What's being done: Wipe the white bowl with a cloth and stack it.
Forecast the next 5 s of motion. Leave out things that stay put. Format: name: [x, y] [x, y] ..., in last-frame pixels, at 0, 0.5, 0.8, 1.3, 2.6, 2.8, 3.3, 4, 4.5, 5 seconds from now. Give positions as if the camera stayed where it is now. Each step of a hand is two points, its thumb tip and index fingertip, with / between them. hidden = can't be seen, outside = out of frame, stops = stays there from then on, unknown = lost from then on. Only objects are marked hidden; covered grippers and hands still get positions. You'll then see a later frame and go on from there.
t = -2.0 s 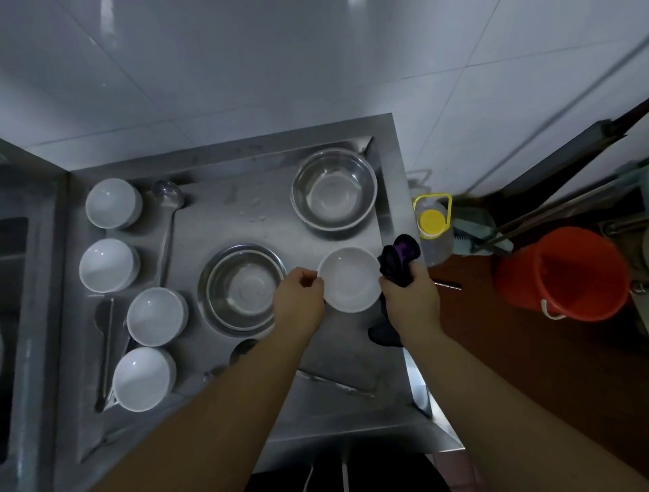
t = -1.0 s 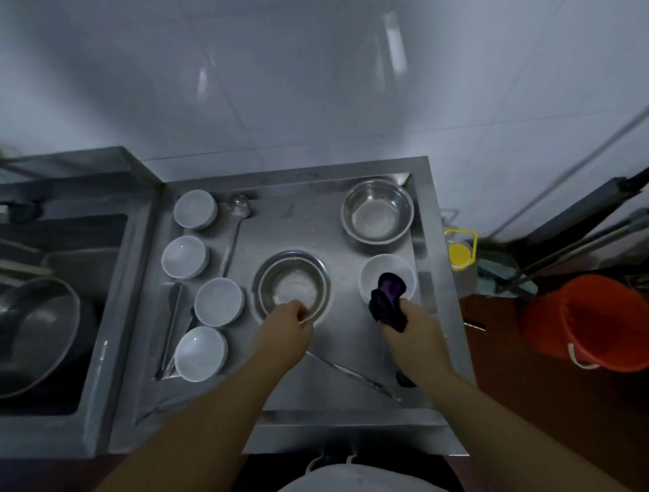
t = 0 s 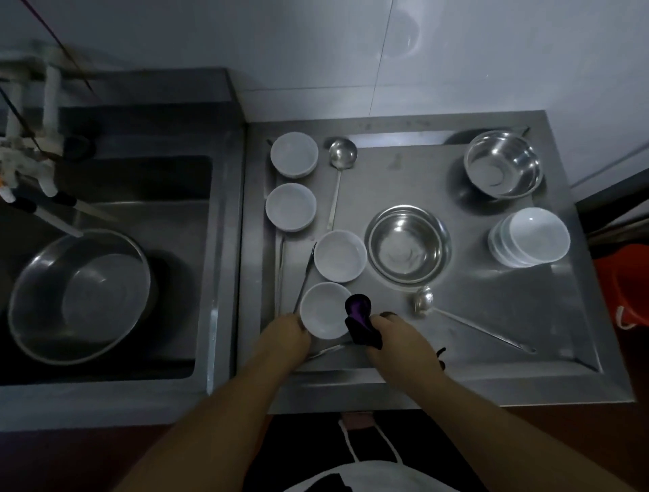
black and purple cloth: [361, 322] [370, 317] [369, 294] [316, 216] [411, 293] [378, 279] [348, 134] [355, 228] [390, 295] [378, 304]
white bowl: [326, 309] [326, 312] [313, 312] [309, 243] [310, 200] [305, 186] [302, 176] [294, 181] [318, 196] [342, 190]
left hand: [304, 329]/[302, 334] [308, 328]/[307, 325] [298, 322]/[294, 322] [303, 247]/[310, 239] [325, 189]/[350, 129] [312, 169]/[357, 154] [305, 145]/[330, 118] [313, 166]/[334, 127] [351, 231]/[334, 104] [328, 173]/[327, 122]
right hand: [371, 345]/[368, 336] [372, 338]/[376, 340] [363, 316]/[369, 316] [326, 223]/[312, 229] [304, 199]/[291, 202] [313, 132]/[286, 169] [328, 173]/[320, 169] [329, 141]/[317, 152] [356, 161]/[309, 201] [369, 110]/[317, 163]

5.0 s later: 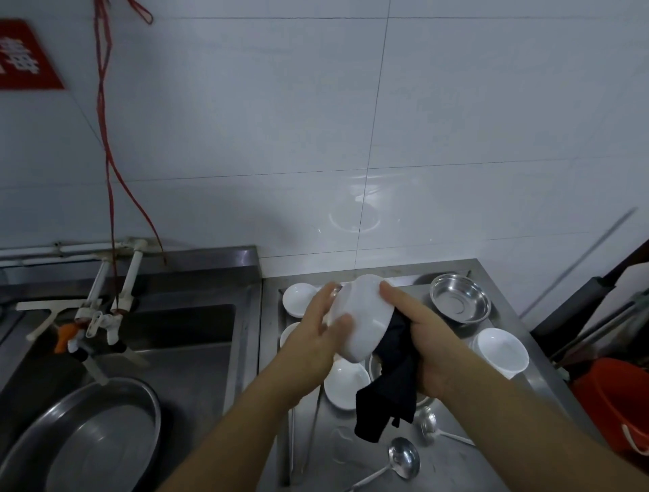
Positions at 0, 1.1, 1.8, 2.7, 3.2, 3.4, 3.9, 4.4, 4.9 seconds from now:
black and purple cloth: [391, 375] [376, 272] [383, 333] [372, 377] [389, 347] [370, 378] [383, 365] [395, 375] [415, 395]
white bowl: [360, 317] [347, 320] [370, 312] [373, 314] [373, 320] [362, 306] [357, 305] [359, 318] [386, 337]
left hand: [354, 308]/[346, 283] [346, 312]/[351, 304] [368, 328]/[372, 319] [370, 317]/[383, 305] [366, 314]/[380, 307] [367, 333]/[379, 322] [380, 331]/[386, 337] [392, 350]/[398, 330] [346, 333]/[353, 328]
right hand: [374, 282]/[347, 304] [378, 286]/[365, 270] [381, 269]/[361, 289] [376, 284]/[350, 306] [379, 277]/[355, 292] [376, 288]/[350, 306] [380, 285]/[359, 302] [380, 296]/[372, 310] [415, 314]/[400, 324]

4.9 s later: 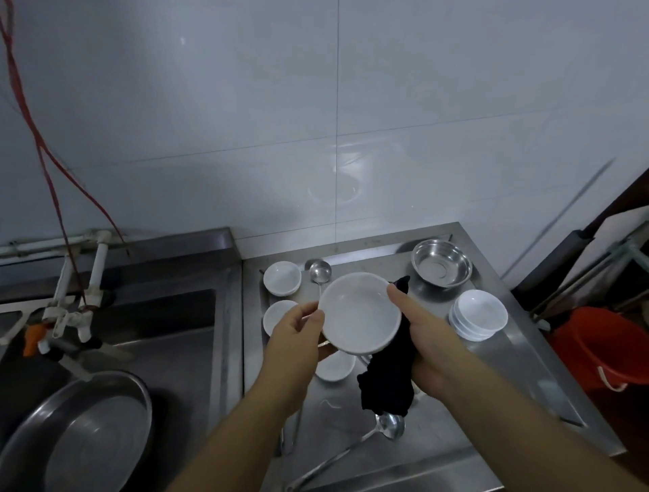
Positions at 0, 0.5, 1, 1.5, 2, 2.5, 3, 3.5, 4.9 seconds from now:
black and purple cloth: [389, 367] [498, 370] [602, 368] [582, 385] [543, 364] [553, 362] [505, 354] [395, 362] [370, 319]
white bowl: [359, 312] [440, 334] [544, 344] [542, 375] [513, 368] stops
white bowl: [336, 364] [336, 364] [336, 364] [336, 364] [336, 364] [336, 364] [336, 364] [336, 364] [349, 348]
left hand: [318, 312]/[326, 306] [402, 328]/[401, 322] [507, 338]/[508, 332] [509, 369]/[512, 366] [484, 370]/[483, 364] [487, 379]/[475, 371] [442, 389]/[431, 384] [338, 399]/[333, 394] [342, 361]/[341, 356]
right hand: [385, 288]/[373, 298] [465, 326]/[469, 326] [574, 345]/[573, 336] [568, 377]/[569, 377] [542, 373]/[543, 372] [550, 369]/[552, 373] [514, 376]/[521, 378] [412, 377]/[402, 371] [375, 328]/[367, 319]

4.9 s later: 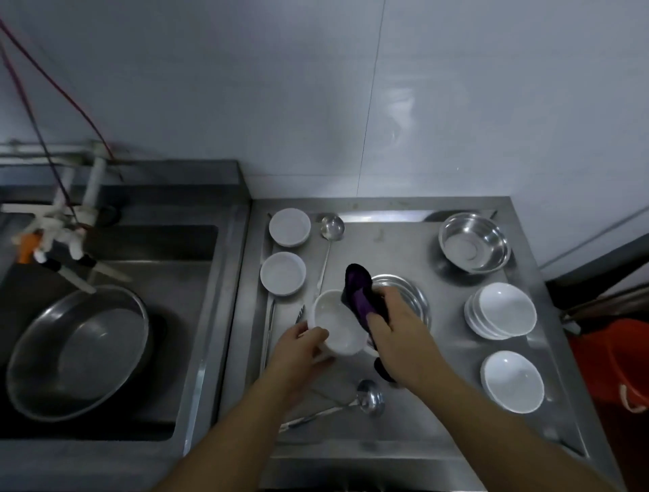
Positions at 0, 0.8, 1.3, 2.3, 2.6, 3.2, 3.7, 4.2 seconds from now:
black and purple cloth: [364, 300] [407, 331] [367, 405] [382, 368] [394, 382] [408, 396] [403, 368] [435, 220]
white bowl: [338, 323] [369, 325] [290, 299] [309, 278] [327, 296] [381, 280] [365, 244] [360, 260]
left hand: [326, 334]/[328, 327] [399, 328]/[398, 293] [292, 306]/[305, 248] [321, 274]/[324, 210] [349, 320]/[334, 225] [300, 255]/[347, 276] [306, 243]/[336, 230] [361, 251]/[374, 237]
right hand: [368, 312]/[361, 299] [402, 341]/[367, 319] [307, 306]/[299, 320] [335, 276]/[326, 294] [363, 283]/[349, 301] [442, 259]/[393, 264] [427, 249]/[385, 268] [430, 237]/[410, 208]

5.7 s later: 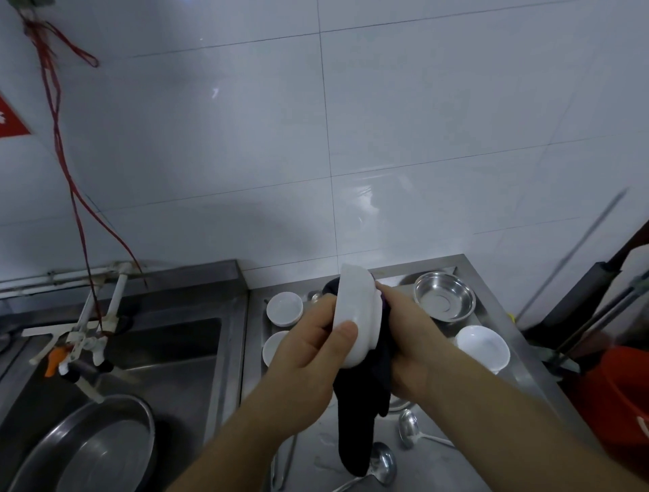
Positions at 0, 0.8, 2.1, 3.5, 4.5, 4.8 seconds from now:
black and purple cloth: [363, 391] [339, 388] [357, 426] [604, 445] [563, 406] [578, 394]
white bowl: [357, 314] [333, 293] [336, 370] [548, 430] [515, 414] [517, 414]
left hand: [354, 320]/[371, 307] [343, 316]/[350, 316] [298, 359]/[300, 335] [519, 410]/[514, 407] [482, 403]/[482, 399] [466, 408]/[464, 400]
right hand: [355, 277]/[336, 301] [339, 305]/[323, 311] [368, 352]/[364, 352] [585, 433]/[593, 416] [557, 415]/[557, 401] [572, 412]/[573, 397]

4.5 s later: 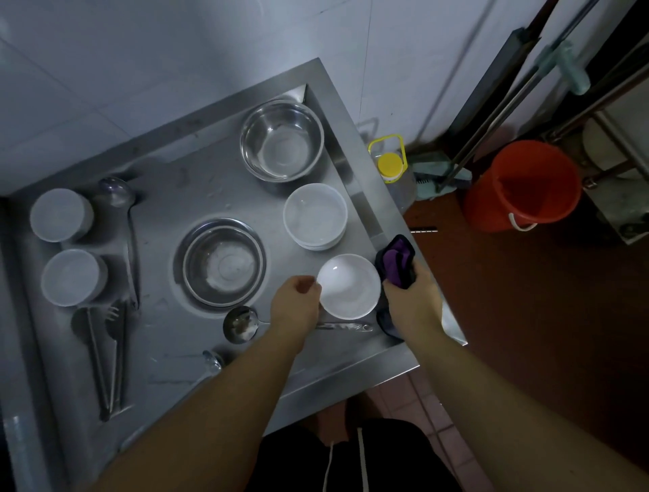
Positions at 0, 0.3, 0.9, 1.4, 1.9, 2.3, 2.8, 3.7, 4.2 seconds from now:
black and purple cloth: [396, 268] [397, 268] [137, 310] [81, 299] [99, 306] [65, 317] outside outside outside
white bowl: [73, 277] [73, 277] [73, 277] [73, 277] [79, 274] [54, 286] outside outside outside
left hand: [314, 282]/[314, 278] [282, 304]/[282, 294] [93, 355]/[97, 343] [37, 310]/[36, 321] [63, 296]/[69, 303] [27, 298]/[33, 300] outside outside unknown
right hand: [389, 280]/[391, 265] [387, 291]/[389, 275] [142, 329]/[136, 310] [85, 310]/[83, 273] [97, 312]/[103, 292] [60, 315]/[59, 303] outside outside outside

